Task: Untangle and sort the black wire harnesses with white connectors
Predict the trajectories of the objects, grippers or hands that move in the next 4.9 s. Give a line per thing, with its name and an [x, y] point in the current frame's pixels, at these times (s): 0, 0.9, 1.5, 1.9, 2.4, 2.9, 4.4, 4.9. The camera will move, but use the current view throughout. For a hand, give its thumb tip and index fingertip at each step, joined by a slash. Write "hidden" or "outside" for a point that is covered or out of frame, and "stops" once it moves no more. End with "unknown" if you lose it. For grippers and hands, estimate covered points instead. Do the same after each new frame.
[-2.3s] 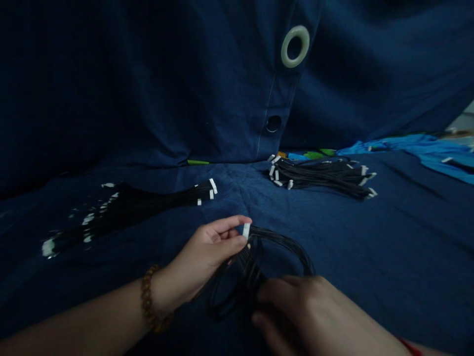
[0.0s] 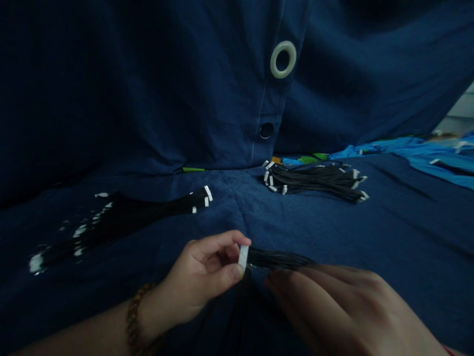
black wire harness with white connectors: [270, 261] [272, 264] [252, 261] [250, 259] [248, 257] [251, 258] [252, 263] [263, 256]
left hand: [244, 270]/[250, 243] [250, 275]/[258, 253] [239, 238]/[238, 221] [238, 239]/[238, 222] [239, 239]/[239, 222] [239, 240]/[238, 222] [239, 240]/[239, 222] [241, 259]/[245, 237]
right hand: [288, 290]/[285, 317] [290, 299]/[274, 312] [272, 316]/[261, 335] [270, 300]/[263, 318] [277, 288]/[268, 296] [289, 326]/[271, 324] [407, 173]/[348, 180] [296, 285]/[286, 288]

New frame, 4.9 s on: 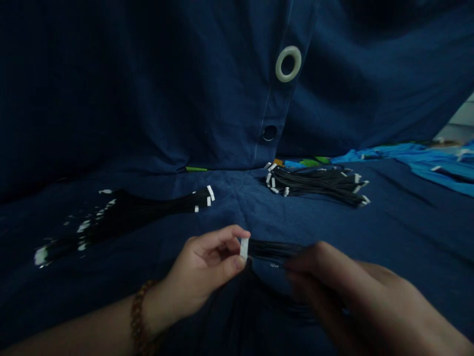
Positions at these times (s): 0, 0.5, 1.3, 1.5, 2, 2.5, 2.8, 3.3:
black wire harness with white connectors: [267, 255] [271, 257] [274, 258] [273, 258] [273, 260] [265, 253] [256, 252] [251, 255]
left hand: [245, 257]/[249, 236] [249, 269]/[252, 245] [248, 269]/[252, 243] [249, 271]/[252, 244] [248, 276]/[255, 250] [250, 259]/[253, 237] [239, 234]/[236, 216] [239, 238]/[236, 216]
right hand: [299, 283]/[290, 286] [301, 288]/[288, 306] [317, 289]/[295, 304] [321, 292]/[295, 307] [309, 279]/[294, 305] [290, 270]/[279, 276] [289, 305]/[279, 323] [255, 343]/[238, 304]

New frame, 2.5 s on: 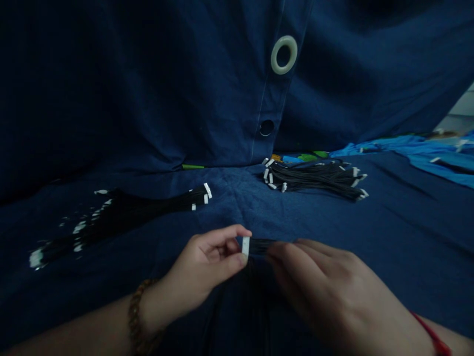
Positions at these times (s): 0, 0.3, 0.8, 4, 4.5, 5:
black wire harness with white connectors: [261, 250] [252, 249] [246, 252] [266, 260] [264, 257] [255, 261]
left hand: [246, 256]/[249, 234] [234, 231]/[232, 213] [234, 235]/[231, 213] [243, 270]/[249, 244] [244, 265]/[252, 242] [248, 258]/[254, 239]
right hand: [285, 267]/[275, 273] [285, 301]/[276, 319] [250, 341]/[233, 301] [316, 285]/[293, 295] [303, 288]/[278, 287] [281, 284]/[265, 278]

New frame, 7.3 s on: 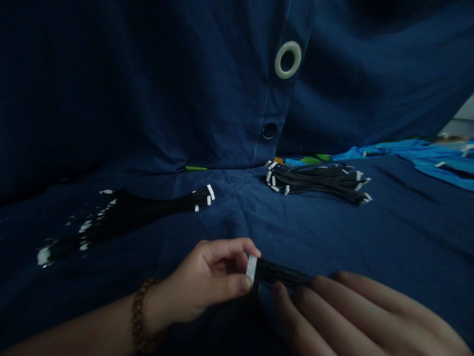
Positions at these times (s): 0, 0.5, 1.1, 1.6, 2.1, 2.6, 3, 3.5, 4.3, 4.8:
black wire harness with white connectors: [276, 274] [250, 253] [258, 243] [271, 261] [271, 261] [266, 265] [267, 275] hidden [440, 167] hidden
left hand: [253, 281]/[260, 259] [238, 237]/[237, 219] [241, 243]/[243, 221] [249, 273]/[256, 251] [251, 272]/[259, 252] [253, 269]/[262, 251] [246, 242]/[253, 222] outside [400, 165]/[362, 222] [297, 200]/[274, 173]
right hand: [301, 319]/[284, 305] [288, 346]/outside [293, 242]/[292, 250] [298, 287]/[290, 301] [294, 283]/[284, 300] [281, 284]/[276, 300] [283, 242]/[276, 263] unknown

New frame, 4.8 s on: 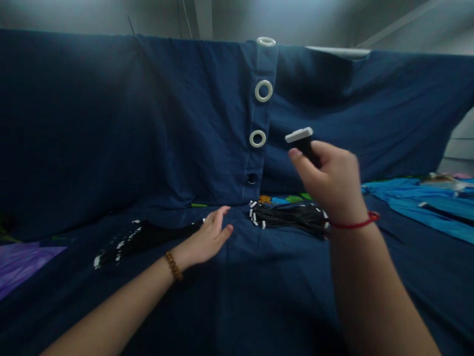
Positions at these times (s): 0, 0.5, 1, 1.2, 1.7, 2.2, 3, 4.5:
black wire harness with white connectors: [310, 158] [288, 215] [287, 210] [296, 192] [282, 217] hidden hidden hidden
left hand: [232, 228]/[231, 213] [211, 269]/[216, 254] [210, 269]/[215, 254] [209, 269]/[215, 254] [209, 269]/[214, 254] [187, 236]/[187, 231] [174, 233]/[177, 229] [181, 240]/[183, 237]
right hand: [286, 153]/[297, 168] [265, 217]/[266, 210] [280, 201]/[280, 197] [282, 188]/[283, 184] [266, 223]/[265, 215] [270, 221]/[272, 215] [265, 223]/[264, 211] [274, 221]/[273, 210]

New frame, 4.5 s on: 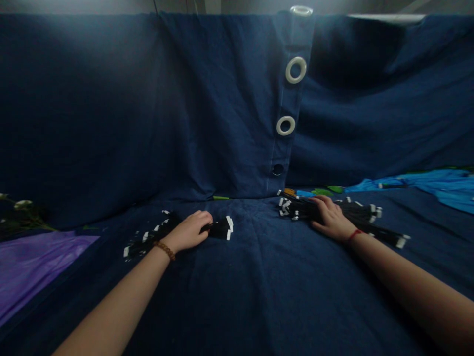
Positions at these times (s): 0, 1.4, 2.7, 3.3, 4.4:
small bunch of black wire harnesses: [185, 229] [179, 223] [219, 274] [217, 294] [187, 242]
left hand: [215, 231]/[215, 228] [207, 218]/[203, 218] [253, 276]/[263, 277] [251, 305]/[251, 295] [214, 242]/[221, 237]

